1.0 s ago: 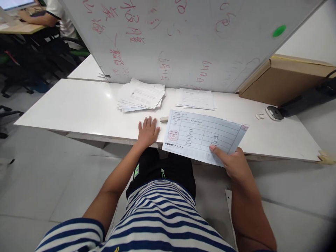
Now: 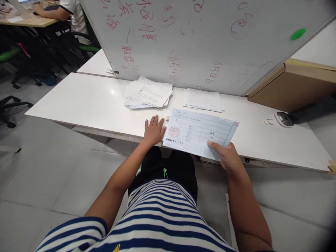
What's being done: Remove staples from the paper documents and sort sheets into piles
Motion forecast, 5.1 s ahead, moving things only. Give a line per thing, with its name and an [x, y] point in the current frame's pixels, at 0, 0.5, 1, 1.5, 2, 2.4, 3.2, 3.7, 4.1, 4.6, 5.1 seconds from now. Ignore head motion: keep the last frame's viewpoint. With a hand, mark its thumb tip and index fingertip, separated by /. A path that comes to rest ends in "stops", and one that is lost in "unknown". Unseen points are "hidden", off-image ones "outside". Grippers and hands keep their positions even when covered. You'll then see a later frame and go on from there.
light blue form with red stamp: [200, 133] [206, 93] [200, 98] [204, 99] stops
printed white sheets with QR code: [152, 92] [152, 92] [152, 92] [152, 92] [152, 92] [153, 92] [158, 115] [173, 144] [178, 142] [175, 142] [182, 142]
left hand: [164, 127]/[163, 119] [163, 126]/[163, 119] [163, 126]/[163, 119] [162, 125]/[160, 117] [159, 107]/[158, 104] [153, 100]/[153, 106] [159, 122]/[158, 124] [152, 139]/[150, 130] [148, 137]/[151, 143] [146, 132]/[145, 135] [122, 97]/[121, 102]
right hand: [209, 140]/[211, 133] [217, 99]/[216, 97] [210, 102]/[214, 97] [207, 114]/[219, 107] [205, 116]/[214, 110] [205, 116]/[214, 110] [188, 127]/[180, 124] [186, 149]/[182, 143] [193, 147]/[190, 138] [192, 148]/[190, 138] [195, 148]/[194, 140]

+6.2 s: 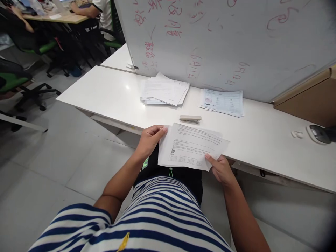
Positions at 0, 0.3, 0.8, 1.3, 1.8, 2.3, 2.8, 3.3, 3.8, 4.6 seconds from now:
printed white sheets with QR code: [192, 147] [192, 145] [197, 127] [193, 124] [194, 128] [194, 127] [204, 144] [218, 140] stops
beige stapler: [190, 118] [190, 118] [190, 118] [190, 118] [190, 118] [190, 118] [190, 118] [198, 119] stops
left hand: [167, 129]/[168, 130] [165, 126]/[165, 130] [175, 127]/[174, 125] [182, 124]/[179, 120] [183, 125]/[182, 120] [182, 127]/[181, 123] [187, 139]/[186, 136] [197, 117]/[196, 109] [204, 110]/[204, 107] [209, 112]/[206, 107]
right hand: [207, 154]/[204, 146] [208, 153]/[205, 144] [209, 135]/[209, 131] [207, 129]/[208, 121] [203, 132]/[203, 126] [201, 133]/[201, 128] [211, 156]/[210, 152] [229, 152]/[231, 150] [225, 152]/[225, 149] [224, 151]/[224, 148]

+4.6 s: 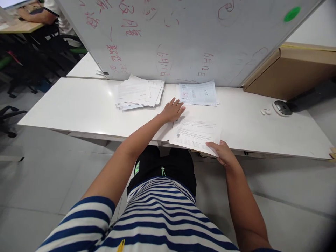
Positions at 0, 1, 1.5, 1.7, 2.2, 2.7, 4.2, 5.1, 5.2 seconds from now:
printed white sheets with QR code: [196, 134] [206, 132] [195, 129] [194, 129] [194, 131] [207, 92] [195, 95] stops
white sheets with faint text and blank cover: [134, 92] [134, 92] [134, 92] [134, 92] [134, 92] [134, 92] [134, 92] [161, 122] [168, 133]
beige stapler: [175, 115] [170, 116] [153, 121] stops
left hand: [185, 108]/[183, 104] [165, 114]/[165, 109] [163, 124]/[161, 117] [162, 124]/[160, 117] [161, 124]/[160, 117] [159, 122]/[160, 117] [153, 105]/[144, 94] [157, 131]/[159, 124] [168, 149]/[171, 142]
right hand: [205, 143]/[205, 140] [213, 141]/[214, 139] [204, 140]/[205, 137] [203, 141]/[205, 138] [201, 142]/[202, 139] [212, 104]/[214, 100] [180, 127]/[187, 116] [187, 133]/[181, 126] [184, 139]/[178, 133]

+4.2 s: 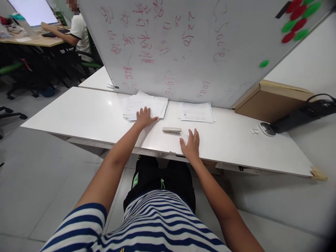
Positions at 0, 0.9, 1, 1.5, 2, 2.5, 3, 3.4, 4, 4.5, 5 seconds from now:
white sheets with faint text and blank cover: [142, 104] [166, 133] [172, 143] [172, 151] [174, 152] [174, 154] [185, 153] [187, 153] [177, 152] [177, 153] [177, 144]
left hand: [158, 117]/[150, 107] [163, 140]/[164, 134] [172, 158]/[175, 151] [169, 169]/[178, 164] [171, 169]/[180, 165] [172, 175]/[181, 172] [157, 117]/[155, 110] [152, 112]/[150, 112] [185, 172]/[183, 161] [180, 172]/[179, 162] [158, 146]/[157, 136]
right hand: [182, 138]/[189, 129] [191, 144]/[185, 137] [188, 149]/[182, 143] [185, 155]/[182, 154] [195, 149]/[188, 151] [182, 161]/[180, 156] [194, 160]/[193, 158] [195, 161]/[194, 159] [194, 152]/[184, 151] [187, 159]/[185, 158] [193, 147]/[189, 146]

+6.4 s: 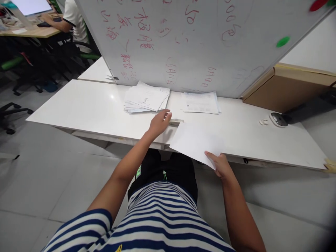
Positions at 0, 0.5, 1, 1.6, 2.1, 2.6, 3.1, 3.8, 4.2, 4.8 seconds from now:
white sheets with faint text and blank cover: [196, 142] [201, 138] [197, 138] [196, 139] [212, 136] [200, 137] [202, 137] [196, 103] [200, 102] [200, 102]
left hand: [172, 114]/[171, 111] [183, 111]/[181, 110] [183, 113]/[182, 115] [184, 116]/[182, 112] [165, 113]/[167, 112] unknown
right hand: [205, 150]/[207, 149] [209, 147]/[212, 148] [206, 147]/[209, 146] [206, 147]/[209, 148] [217, 146]/[220, 145] [207, 146]/[210, 145] [209, 145]/[211, 144] [208, 106]/[209, 105] [209, 105]/[228, 96] [201, 120]/[211, 111]

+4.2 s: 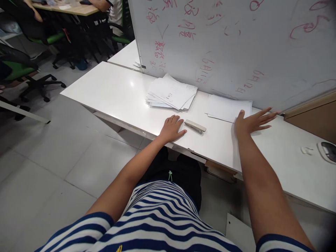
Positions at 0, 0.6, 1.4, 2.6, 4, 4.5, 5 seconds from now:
white sheets with handwritten numbers: [173, 92] [173, 92] [212, 126] [212, 139] [243, 165] [217, 156] [212, 157]
left hand: [186, 131]/[184, 121] [179, 106]/[174, 97] [200, 142]/[205, 135] [184, 109]/[184, 106] [190, 159]/[192, 146] [179, 104]/[176, 97] [177, 97]/[175, 100]
right hand: [240, 113]/[270, 108] [227, 129]/[242, 121] [234, 142]/[217, 127] [228, 152]/[225, 147] [244, 168]/[239, 163] [231, 164]/[230, 162] [228, 166]/[225, 161]

